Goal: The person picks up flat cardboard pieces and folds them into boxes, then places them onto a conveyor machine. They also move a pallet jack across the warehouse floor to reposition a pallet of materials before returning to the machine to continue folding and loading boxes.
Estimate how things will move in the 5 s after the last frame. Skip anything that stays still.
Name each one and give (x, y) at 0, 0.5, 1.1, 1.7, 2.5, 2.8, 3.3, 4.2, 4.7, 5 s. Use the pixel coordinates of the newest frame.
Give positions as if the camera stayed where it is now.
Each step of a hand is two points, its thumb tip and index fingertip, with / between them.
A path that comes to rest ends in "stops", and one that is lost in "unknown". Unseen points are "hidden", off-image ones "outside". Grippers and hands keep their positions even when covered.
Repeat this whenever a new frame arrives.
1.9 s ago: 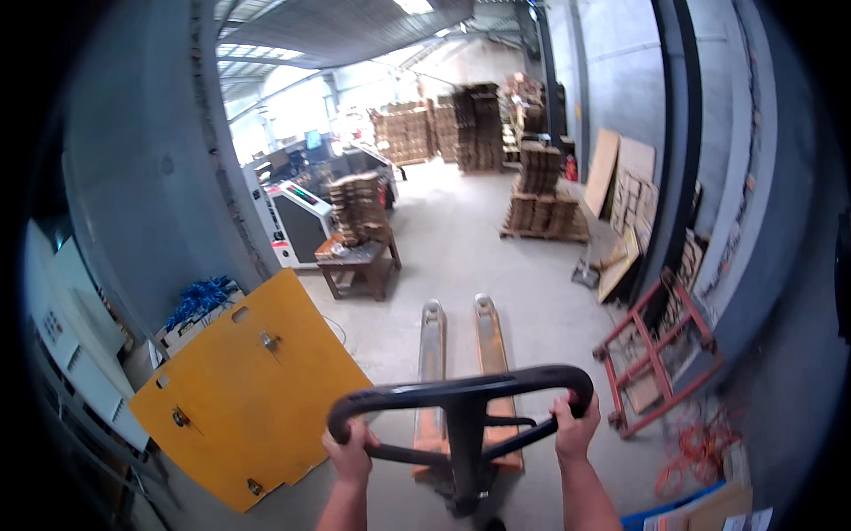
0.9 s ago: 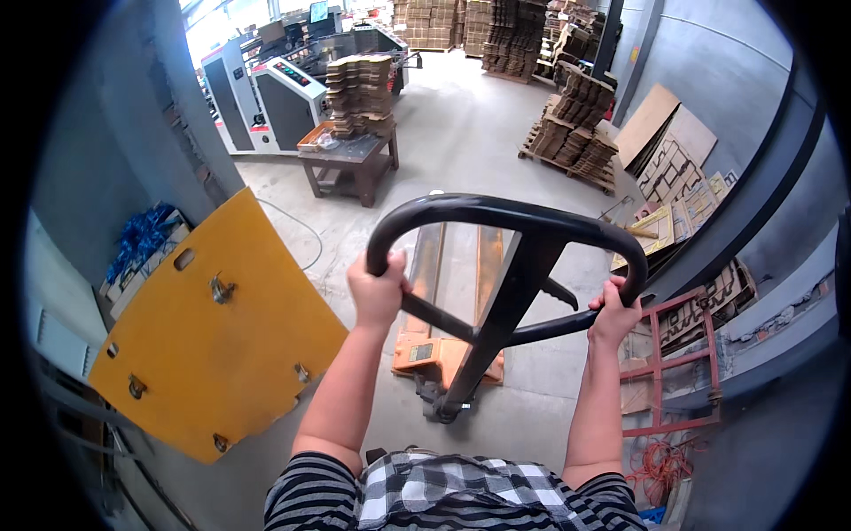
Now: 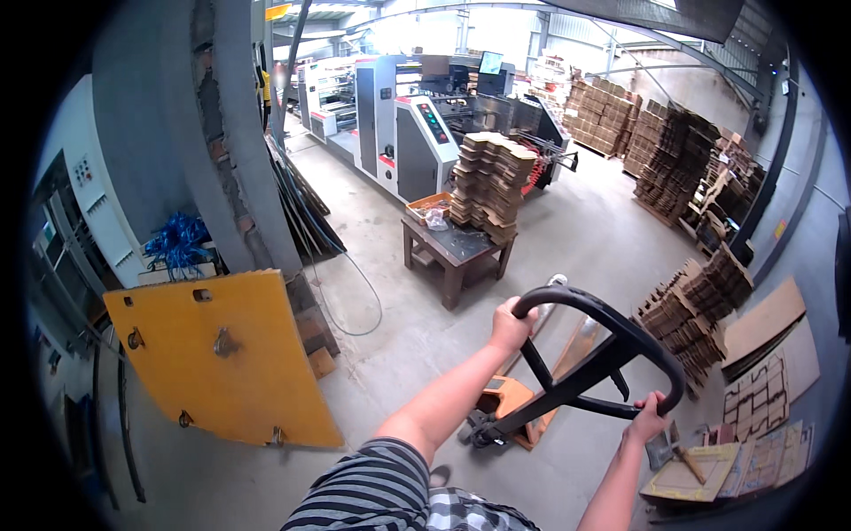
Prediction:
orange pallet jack with black handle: (525, 392) (579, 287) (609, 232) (621, 207) (624, 181) (626, 173) (629, 157) (606, 165) hidden hidden
left hand: (534, 308)/(531, 311) (564, 247)/(562, 247) (594, 201)/(591, 200) (625, 177)/(622, 178) (633, 168)/(631, 167) (627, 163)/(625, 162) (619, 158)/(619, 160) (553, 200)/(548, 203) (537, 166)/(533, 171) (510, 166)/(504, 177)
right hand: (652, 394)/(655, 393) (646, 311)/(648, 313) (649, 241)/(652, 242) (664, 205)/(666, 206) (663, 190)/(661, 191) (654, 184)/(653, 183) (627, 158)/(627, 159) (591, 186)/(589, 187) (509, 147)/(505, 149) (463, 134)/(457, 141)

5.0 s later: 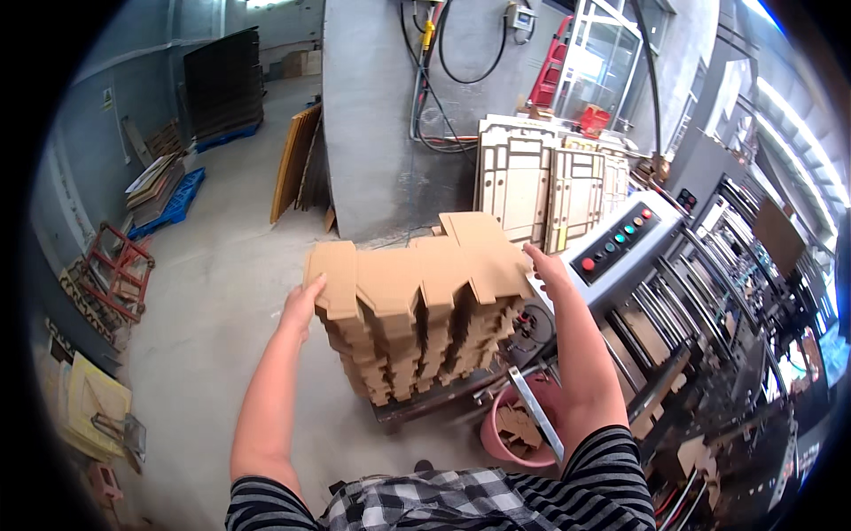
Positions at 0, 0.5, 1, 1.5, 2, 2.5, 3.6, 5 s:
bundle of flat cardboard blanks: (419, 272) (412, 272) (413, 254) (421, 251) (422, 250) (421, 242) (423, 252) (433, 255)
left hand: (317, 279)/(317, 282) (321, 280)/(321, 282) (310, 260)/(296, 242) (327, 283)/(285, 241) (338, 284)/(299, 239) (337, 287)/(304, 244) (347, 290)/(317, 243) (453, 274)/(431, 208)
right hand: (522, 250)/(527, 264) (502, 246)/(508, 261) (526, 224)/(524, 224) (523, 262)/(525, 236) (523, 262)/(522, 231) (549, 226)/(551, 190) (498, 226)/(498, 223) (488, 229)/(490, 226)

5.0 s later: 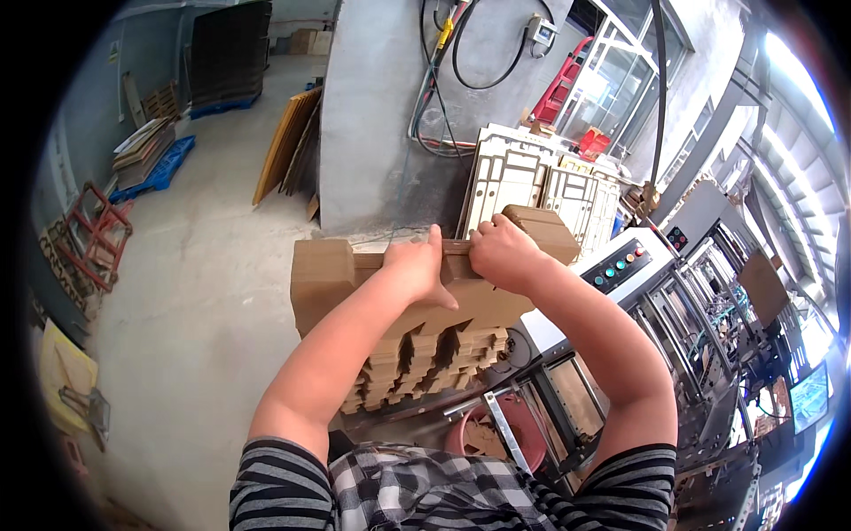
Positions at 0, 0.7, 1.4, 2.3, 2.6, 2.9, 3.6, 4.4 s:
bundle of flat cardboard blanks: (432, 281) (435, 285) (442, 281) (692, 281) (744, 507) (729, 497) (672, 489) (671, 488)
left hand: (452, 304)/(436, 229) (443, 305)/(424, 254) (451, 307)/(433, 258) (529, 467)/(563, 450) (572, 458)/(612, 429) (601, 490)/(637, 465) (596, 499)/(615, 481) (651, 481)/(644, 481)
right hand: (493, 260)/(495, 256) (565, 300)/(567, 300) (473, 284)/(463, 233) (680, 392)/(719, 371) (751, 516)/(752, 511) (736, 506)/(732, 506) (685, 490)/(679, 492) (681, 495)/(669, 493)

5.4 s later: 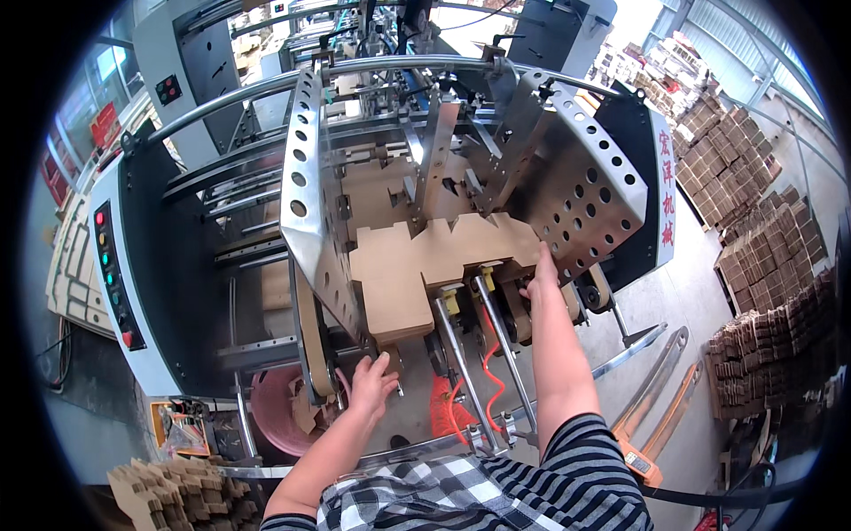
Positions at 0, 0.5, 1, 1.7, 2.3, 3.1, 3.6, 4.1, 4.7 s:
bundle of flat cardboard blanks: (140, 494) (140, 494) (140, 494) (140, 494) (140, 494) (140, 494) (140, 494) (173, 519) (174, 508)
left hand: (384, 350)/(374, 351) (395, 315)/(394, 330) (385, 361)/(390, 363) (302, 464)/(310, 458) (303, 474)/(308, 466) (297, 474)/(299, 467) (213, 524)/(204, 503) unknown
right hand: (542, 237)/(537, 254) (532, 231)/(523, 248) (532, 252)/(530, 261) (408, 340)/(414, 339) (501, 288)/(505, 287) (516, 288)/(516, 282) (457, 278)/(457, 278) (131, 477)/(138, 460) (135, 485)/(143, 467)

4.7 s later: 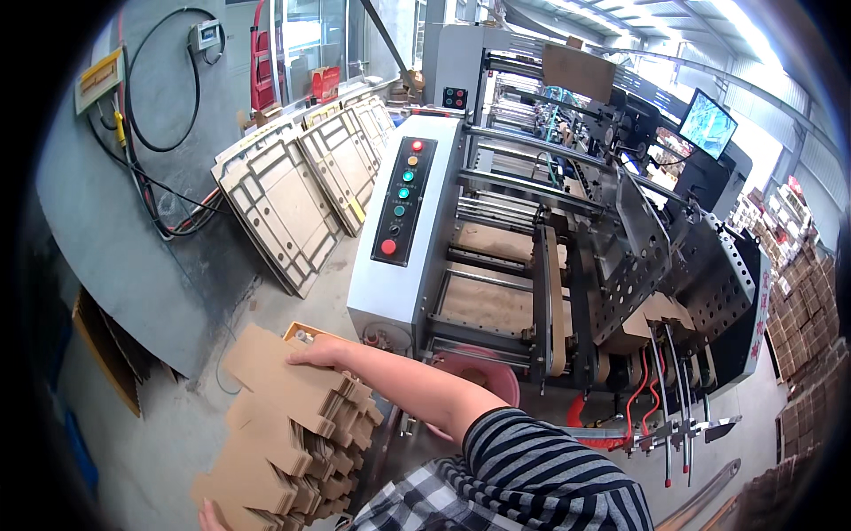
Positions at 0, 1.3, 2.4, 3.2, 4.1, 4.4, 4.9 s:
left hand: (207, 500)/(207, 497) (211, 503)/(199, 492) (255, 529)/(185, 514) outside/(194, 508) (287, 438)/(224, 421) (283, 431)/(219, 420) (289, 444)/(223, 421)
right hand: (290, 362)/(306, 355) (309, 328)/(311, 329) (340, 355)/(315, 337) (337, 357)/(310, 334) (337, 368)/(305, 343) (341, 362)/(303, 333) (340, 363)/(310, 346)

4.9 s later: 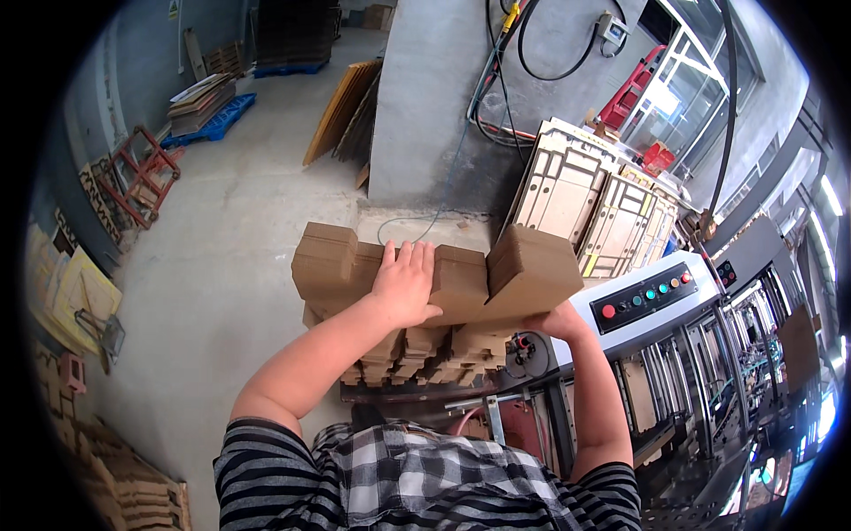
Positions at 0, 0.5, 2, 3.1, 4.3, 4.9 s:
bundle of flat cardboard blanks: (439, 279) (443, 278) (541, 282) outside outside outside
left hand: (435, 312)/(426, 245) (441, 302)/(432, 242) (528, 348)/(593, 304) outside (555, 529)/(592, 514) (542, 530)/(571, 517)
right hand: (524, 325)/(524, 293) (525, 318)/(528, 289) (535, 308)/(565, 279) outside outside outside

